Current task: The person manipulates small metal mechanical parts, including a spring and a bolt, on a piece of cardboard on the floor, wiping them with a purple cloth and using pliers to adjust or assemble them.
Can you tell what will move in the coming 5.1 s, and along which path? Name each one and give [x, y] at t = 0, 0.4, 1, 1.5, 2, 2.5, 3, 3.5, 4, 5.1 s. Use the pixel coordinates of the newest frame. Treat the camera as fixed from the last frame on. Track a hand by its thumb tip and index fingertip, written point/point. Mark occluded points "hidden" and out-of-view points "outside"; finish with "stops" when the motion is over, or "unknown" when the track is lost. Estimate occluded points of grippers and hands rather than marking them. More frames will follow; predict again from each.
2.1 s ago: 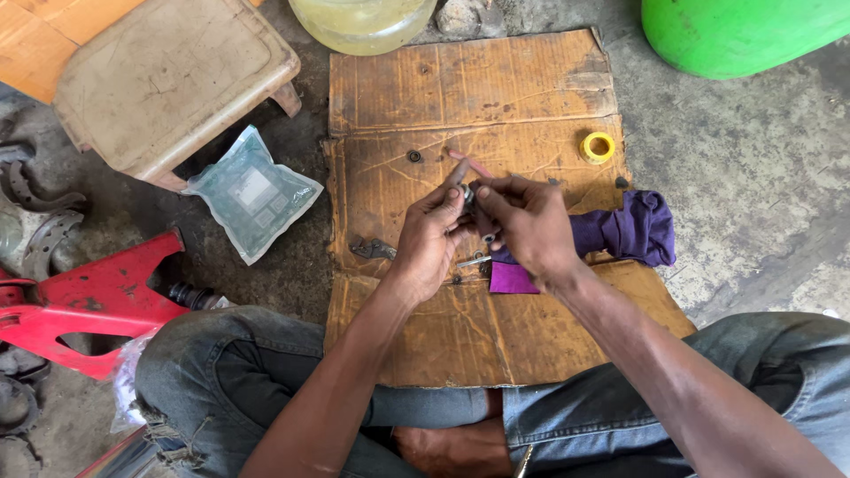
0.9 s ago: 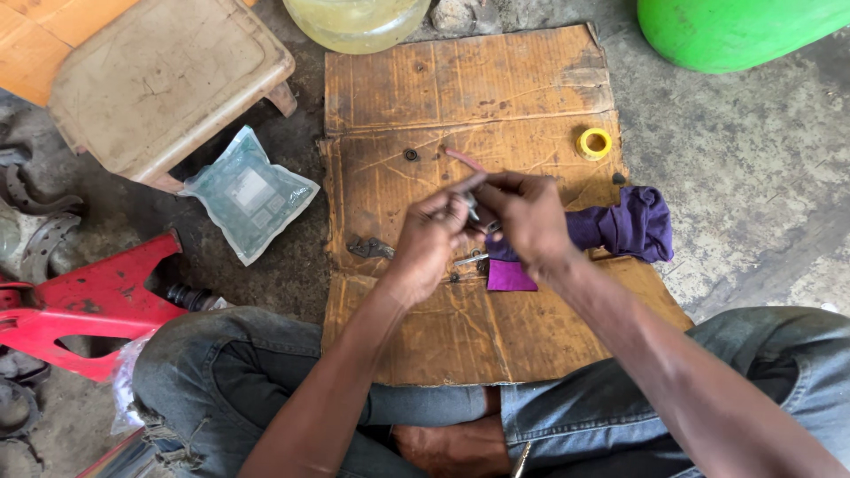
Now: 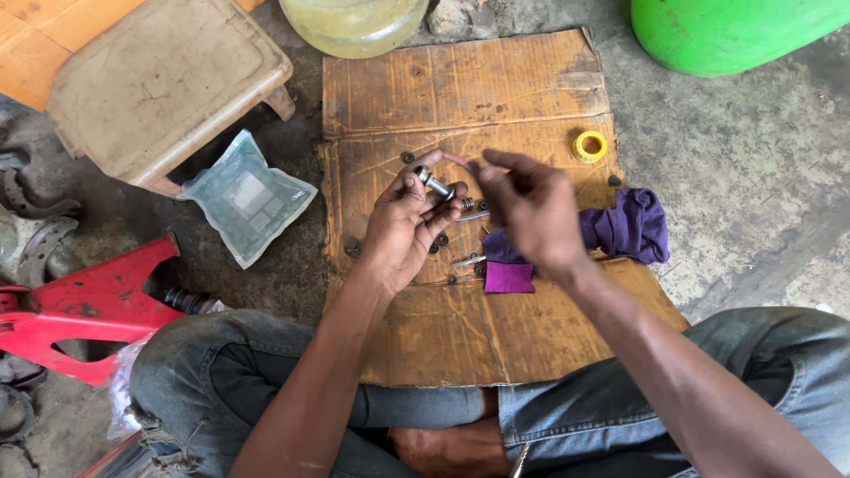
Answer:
small silver metal piston: [436, 185] [446, 194] [458, 204] [452, 201] [448, 199] [456, 199] [465, 207] [461, 202] [460, 203] [443, 200]
folded dark brown sandpaper strip: [475, 173] [448, 223] [472, 212] [450, 226] [445, 237] [519, 157] [485, 222] [478, 228] [476, 224] [436, 241]
left hand: [416, 173]/[441, 154] [439, 188]/[462, 179] [439, 194]/[461, 194] [442, 194]/[461, 189] [435, 184]/[455, 185] [446, 191]/[460, 184] [463, 203]/[479, 196] [460, 203]/[472, 195] [458, 221]/[469, 191] [441, 195]/[452, 181]
right hand: [487, 178]/[483, 166] [484, 220]/[452, 213] [500, 190]/[472, 192] [513, 199]/[471, 215] [491, 218]/[455, 229] [531, 159]/[525, 153] [473, 185]/[466, 189] [472, 201]/[471, 201] [475, 203]/[471, 197] [475, 227]/[447, 230]

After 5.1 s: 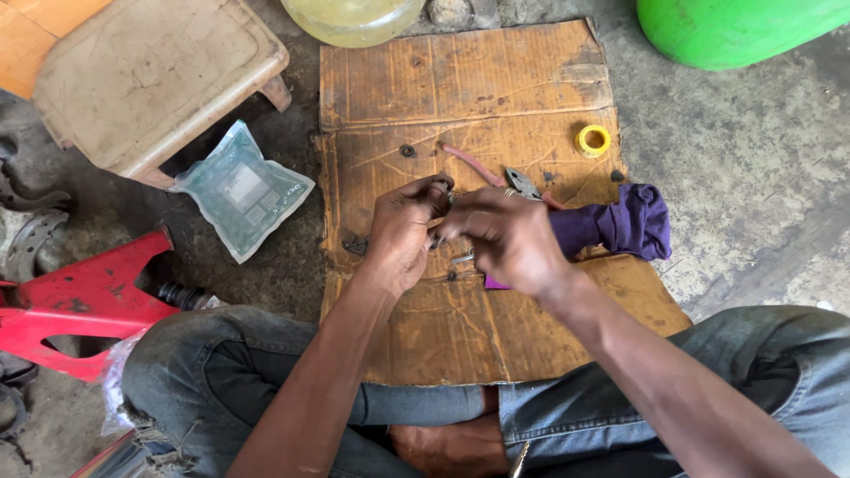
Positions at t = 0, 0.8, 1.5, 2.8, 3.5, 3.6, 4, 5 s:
folded dark brown sandpaper strip: [437, 239] [434, 244] [442, 235] [442, 241] [493, 180] [486, 180] [440, 232] [449, 234]
left hand: [443, 192]/[453, 178] [438, 191]/[452, 190] [449, 194]/[448, 195] [447, 191]/[457, 187] [430, 174]/[454, 175] [431, 175]/[447, 182] [447, 194]/[448, 188] [452, 192]/[461, 181]
right hand: [477, 225]/[448, 228] [493, 214]/[457, 219] [480, 226]/[456, 230] [494, 239]/[450, 236] [510, 180]/[499, 173] [504, 179]/[492, 174] [482, 219]/[447, 224] [505, 222]/[460, 224]

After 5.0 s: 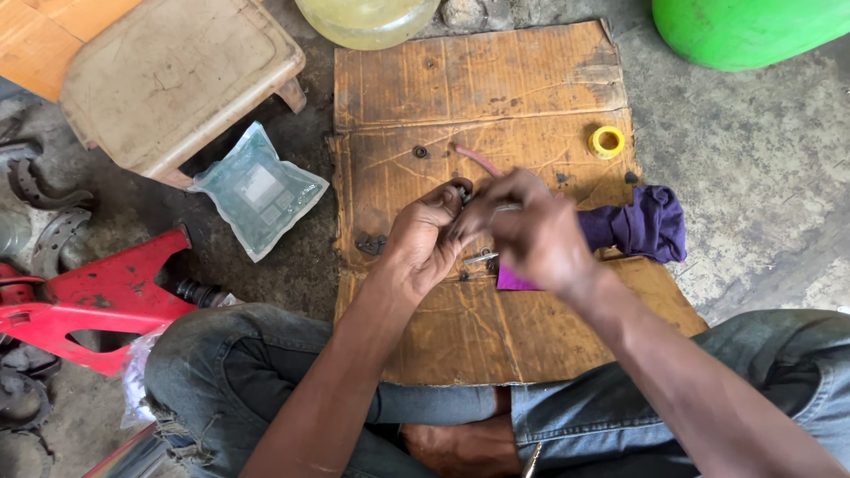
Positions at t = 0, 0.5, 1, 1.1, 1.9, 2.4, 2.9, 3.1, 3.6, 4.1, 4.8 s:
folded dark brown sandpaper strip: [460, 234] [497, 189] [486, 198] [482, 205] [473, 220] [457, 238] [485, 199] [486, 187] [481, 206] [485, 216] [474, 232]
left hand: [463, 192]/[471, 181] [455, 185]/[475, 185] [452, 182]/[471, 181] [450, 186]/[467, 184] [464, 196]/[473, 178] [465, 202]/[460, 204] [449, 183]/[457, 189] [445, 185]/[450, 182] [444, 187]/[447, 191] [463, 193]/[464, 194] [454, 185]/[448, 197]
right hand: [515, 222]/[471, 223] [530, 191]/[505, 181] [515, 205]/[492, 187] [515, 211]/[487, 198] [517, 226]/[481, 222] [505, 233]/[470, 229] [525, 197]/[494, 186] [503, 192]/[495, 182] [488, 190]/[480, 185] [485, 192]/[476, 193] [477, 206]/[475, 208]

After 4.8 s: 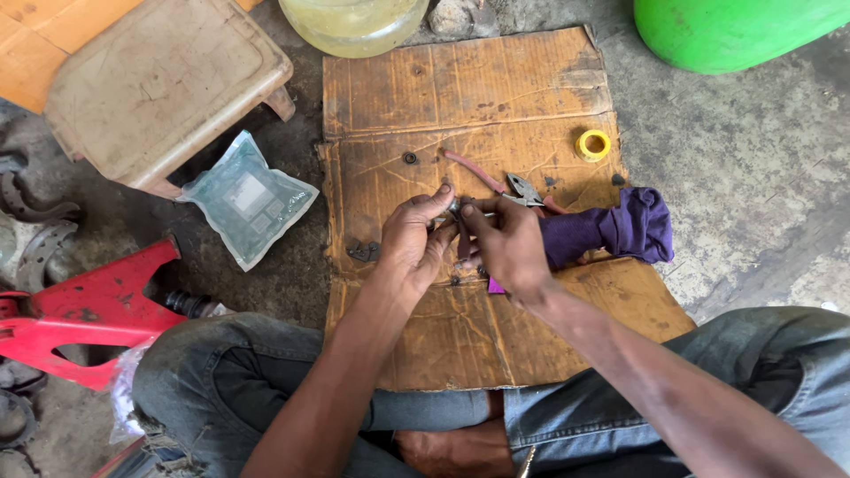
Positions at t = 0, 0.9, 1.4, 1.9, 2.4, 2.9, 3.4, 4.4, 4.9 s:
folded dark brown sandpaper strip: [464, 235] [496, 178] [467, 210] [444, 243] [436, 248] [453, 225] [466, 213] [483, 189] [447, 236]
left hand: [444, 189]/[437, 201] [434, 180]/[451, 195] [442, 186]/[451, 194] [447, 190]/[459, 199] [444, 181]/[454, 199] [440, 191]/[447, 198] [444, 193]/[451, 198] [441, 188]/[456, 189] [436, 189]/[451, 188]
right hand: [466, 209]/[465, 212] [506, 154]/[502, 159] [477, 206]/[466, 200] [498, 225]/[457, 229] [495, 226]/[454, 232] [498, 218]/[465, 211] [496, 209]/[467, 200] [513, 186]/[492, 182] [502, 220]/[461, 219]

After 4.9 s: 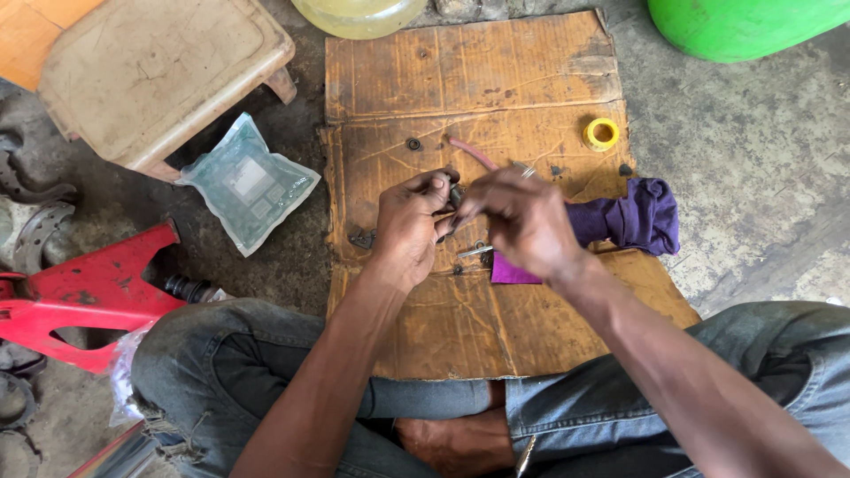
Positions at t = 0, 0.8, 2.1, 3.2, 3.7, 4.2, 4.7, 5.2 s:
folded dark brown sandpaper strip: [453, 224] [495, 175] [469, 205] [453, 229] [492, 180] [448, 228] [449, 233] [464, 212]
left hand: [442, 176]/[457, 176] [448, 174]/[465, 179] [447, 189]/[456, 185] [450, 179]/[464, 181] [448, 179]/[464, 179] [445, 183]/[459, 170] [447, 197]/[460, 172] [448, 199]/[456, 173]
right hand: [509, 209]/[467, 208] [528, 171]/[505, 165] [518, 191]/[478, 188] [512, 206]/[467, 207] [524, 173]/[500, 167] [494, 212]/[461, 211] [497, 219]/[462, 217] [513, 199]/[471, 200]

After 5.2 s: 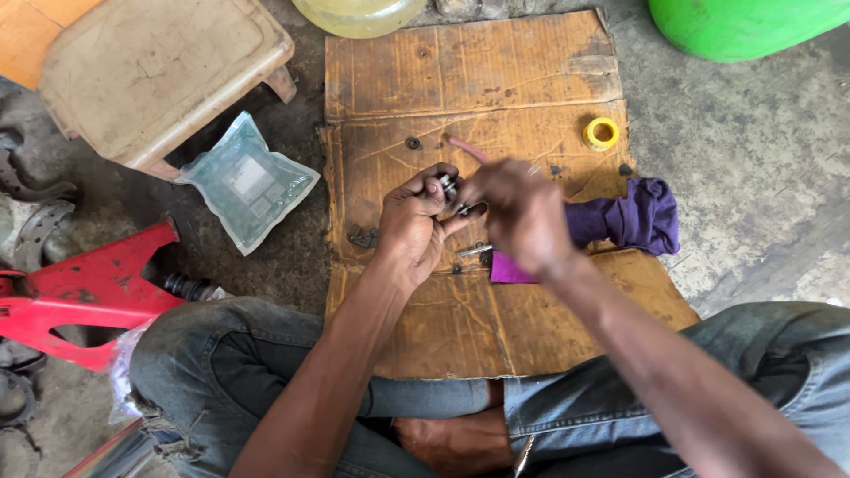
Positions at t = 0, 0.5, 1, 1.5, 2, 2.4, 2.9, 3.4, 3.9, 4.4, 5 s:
small silver metal piston: [450, 190] [454, 187] [452, 188] [450, 183] [455, 189] [456, 185] [473, 198] [454, 188] [440, 184] [434, 186] [443, 194]
folded dark brown sandpaper strip: [464, 208] [469, 203] [496, 165] [473, 191] [470, 198] [471, 189] [481, 183] [485, 170] [483, 169] [457, 178] [450, 198]
left hand: [448, 196]/[456, 170] [442, 180]/[456, 178] [437, 169]/[455, 171] [449, 184]/[453, 168] [468, 194]/[470, 174] [465, 185]/[466, 169] [473, 198]/[480, 181] [448, 180]/[463, 168] [434, 177]/[444, 165] [424, 175]/[439, 164] [442, 196]/[453, 176]
right hand: [513, 196]/[471, 196] [509, 189]/[476, 185] [507, 167]/[505, 153] [477, 185]/[469, 176] [473, 184]/[460, 186] [477, 186]/[466, 194] [484, 186]/[475, 182] [492, 163]/[489, 161] [502, 172]/[482, 173] [475, 193]/[467, 163] [502, 190]/[453, 197]

